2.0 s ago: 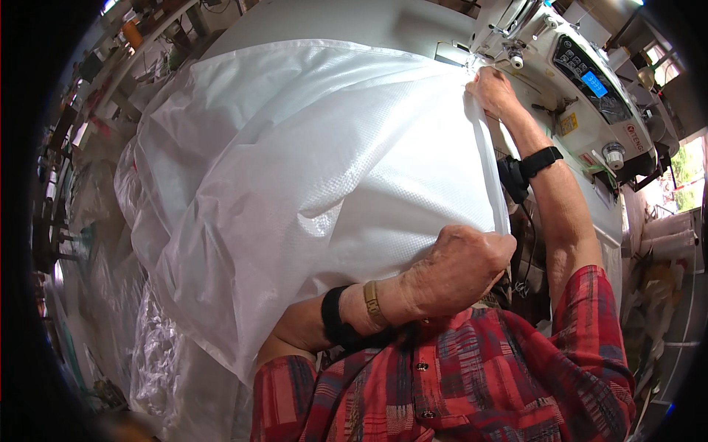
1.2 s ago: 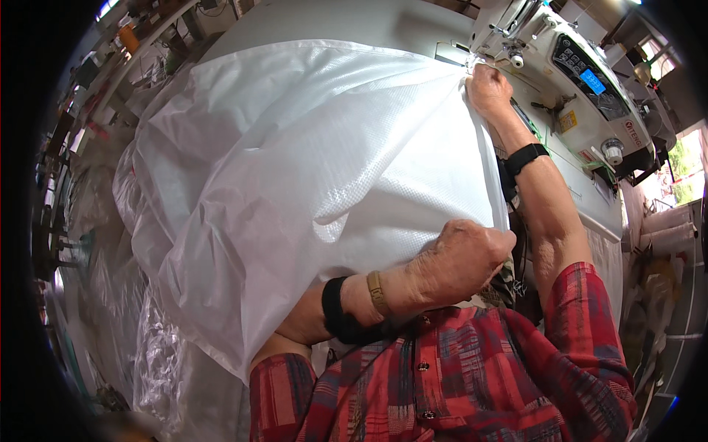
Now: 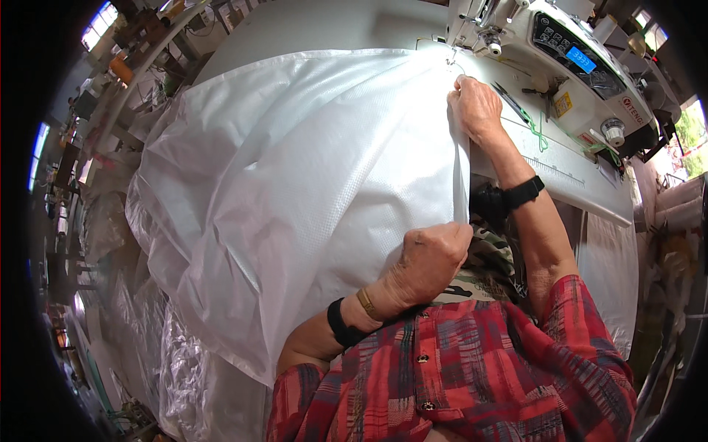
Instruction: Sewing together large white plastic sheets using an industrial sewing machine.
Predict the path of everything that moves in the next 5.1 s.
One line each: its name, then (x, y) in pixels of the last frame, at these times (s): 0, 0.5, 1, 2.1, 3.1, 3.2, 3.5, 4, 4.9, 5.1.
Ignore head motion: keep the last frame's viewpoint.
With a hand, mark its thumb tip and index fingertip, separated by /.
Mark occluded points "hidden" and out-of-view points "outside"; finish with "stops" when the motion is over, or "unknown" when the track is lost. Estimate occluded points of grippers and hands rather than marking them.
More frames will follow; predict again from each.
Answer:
large white plastic sheet: (301, 186) (302, 173) (304, 178) (311, 170) (294, 192) (298, 192) (315, 195) (325, 216) (344, 226) (334, 231)
left hand: (462, 247)/(458, 245) (452, 217)/(449, 219) (477, 216)/(469, 218) (444, 220)/(439, 196) (167, 217)/(152, 213) (182, 224)/(168, 220) (226, 234)/(213, 233) (398, 274)/(396, 262) (400, 302)/(400, 296) (404, 295)/(398, 286)
right hand: (455, 93)/(460, 94) (452, 87)/(453, 87) (451, 92)/(459, 91) (447, 99)/(456, 96) (424, 251)/(410, 240) (427, 266)/(411, 255) (464, 260)/(456, 254) (443, 260)/(449, 254) (434, 324)/(430, 330) (416, 343)/(420, 337)

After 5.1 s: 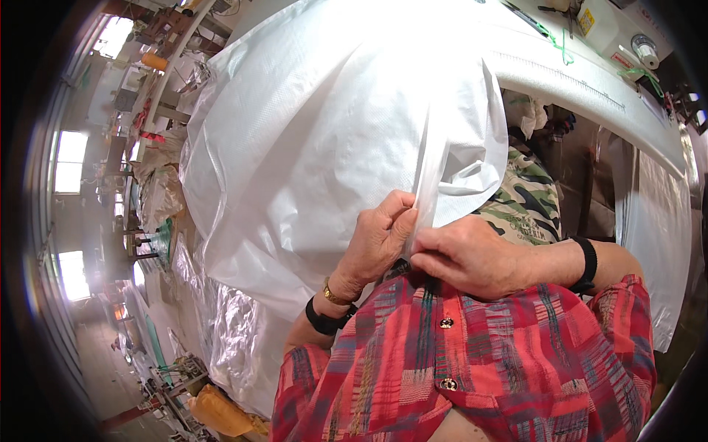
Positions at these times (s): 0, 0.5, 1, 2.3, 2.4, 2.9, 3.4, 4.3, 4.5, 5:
large white plastic sheet: (337, 144) (342, 146) (344, 131) (311, 132) (308, 120) (309, 115) (320, 127) (321, 116) stops
left hand: (415, 212)/(414, 206) (405, 204)/(398, 212) (362, 177)/(359, 177) (393, 196)/(393, 201) (370, 182)/(371, 187) (408, 215)/(409, 209) (453, 227)/(449, 220) (461, 205)/(457, 203) (462, 174)/(456, 171) (473, 132)/(469, 129)
right hand: (419, 261)/(427, 257) (460, 224)/(475, 223) (476, 203)/(478, 204) (458, 148)/(461, 142) (458, 120)/(460, 109) (369, 185)/(362, 180) (459, 17)/(477, 25) (469, 51)/(467, 46) (464, 37)/(463, 33) (473, 25)/(478, 23)

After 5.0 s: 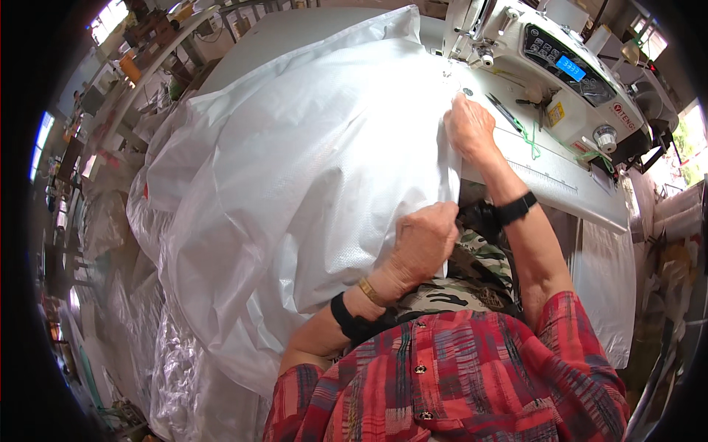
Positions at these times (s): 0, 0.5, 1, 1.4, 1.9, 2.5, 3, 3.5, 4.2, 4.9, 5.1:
large white plastic sheet: (301, 188) (304, 181) (294, 168) (293, 186) (290, 192) (295, 186) (323, 182) (340, 186) (332, 205) (331, 211) (325, 216)
left hand: (449, 223)/(446, 221) (456, 220)/(453, 214) (442, 166)/(437, 163) (449, 218)/(446, 189) (334, 328)/(333, 317) (214, 280)/(203, 272) (240, 254)/(234, 251) (363, 259)/(356, 241) (380, 250)/(373, 242) (369, 259)/(363, 252) (363, 255)/(358, 242)
right hand: (454, 114)/(458, 112) (452, 142)/(451, 134) (435, 110)/(436, 110) (445, 108)/(445, 106) (448, 135)/(456, 121) (420, 235)/(437, 180) (457, 240)/(446, 214) (486, 233)/(492, 226) (420, 245)/(416, 243) (441, 296)/(440, 304) (433, 292)/(435, 302)

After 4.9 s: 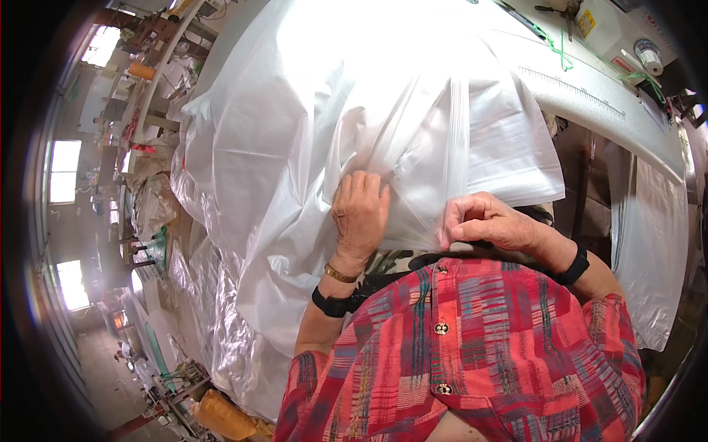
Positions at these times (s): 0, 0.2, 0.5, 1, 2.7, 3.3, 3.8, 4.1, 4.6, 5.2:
large white plastic sheet: (332, 144) (328, 149) (330, 157) (329, 160) (339, 169) (304, 185) (301, 189) (296, 83) (305, 153) (310, 147)
left hand: (387, 190)/(379, 183) (382, 187)/(373, 173) (373, 191)/(366, 169) (363, 192)/(360, 190) (414, 230)/(414, 232) (424, 231)/(431, 203) (378, 183)/(382, 196) (379, 144)/(370, 148) (435, 222)/(424, 228) (488, 221)/(471, 231)
right hand: (454, 232)/(454, 241) (446, 227)/(450, 239) (447, 225)/(448, 243) (446, 205)/(442, 221) (538, 197)/(545, 198) (439, 230)/(433, 219) (468, 162)/(468, 137) (326, 127)/(330, 114) (452, 149)/(454, 153) (461, 12)/(462, 11)

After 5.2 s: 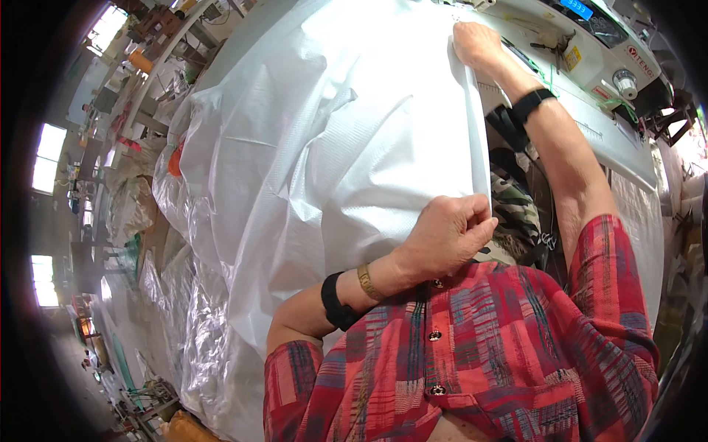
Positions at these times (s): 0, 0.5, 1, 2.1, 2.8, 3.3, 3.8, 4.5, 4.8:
large white plastic sheet: (321, 155) (315, 149) (315, 127) (310, 132) (315, 141) (317, 133) (323, 137) stops
left hand: (494, 223)/(478, 233) (472, 227)/(457, 228) (445, 204)/(432, 210) (450, 142)/(444, 147) (464, 162)/(452, 165) (492, 148)/(480, 153) (485, 162)/(476, 164) (472, 113)/(463, 121) (477, 118)/(473, 129)
right hand: (464, 45)/(464, 44) (471, 87)/(468, 83) (452, 67)/(458, 66) (490, 74)/(484, 74) (468, 174)/(474, 180) (462, 55)/(472, 56) (469, 71)/(470, 69) (462, 57)/(467, 53) (467, 76)/(470, 71)

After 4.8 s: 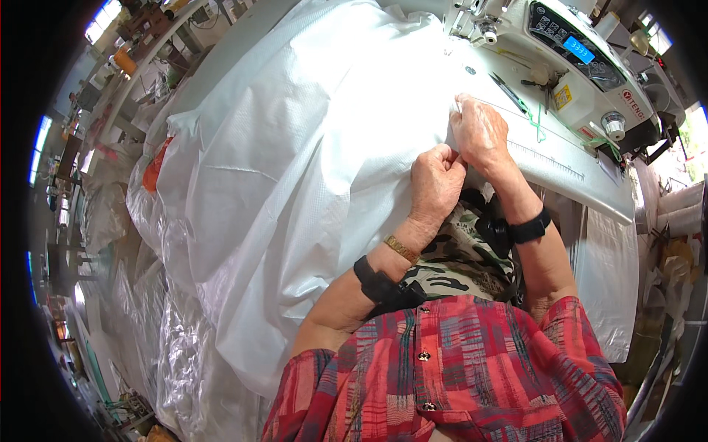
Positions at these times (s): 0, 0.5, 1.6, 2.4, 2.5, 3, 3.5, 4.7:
large white plastic sheet: (299, 171) (298, 171) (297, 167) (299, 181) (297, 179) (297, 171) (290, 155) (291, 134)
left hand: (464, 159)/(458, 170) (435, 188)/(441, 174) (446, 156)/(446, 149) (440, 170)/(439, 157) (439, 170)/(437, 158) (444, 173)/(444, 159) (411, 165)/(415, 128) (433, 129)/(406, 85)
right hand: (457, 113)/(460, 107) (455, 124)/(458, 124) (450, 101)/(455, 91) (453, 93)/(454, 103) (449, 94)/(453, 104) (452, 104)/(459, 100) (449, 106)/(452, 110) (447, 85)/(450, 83)

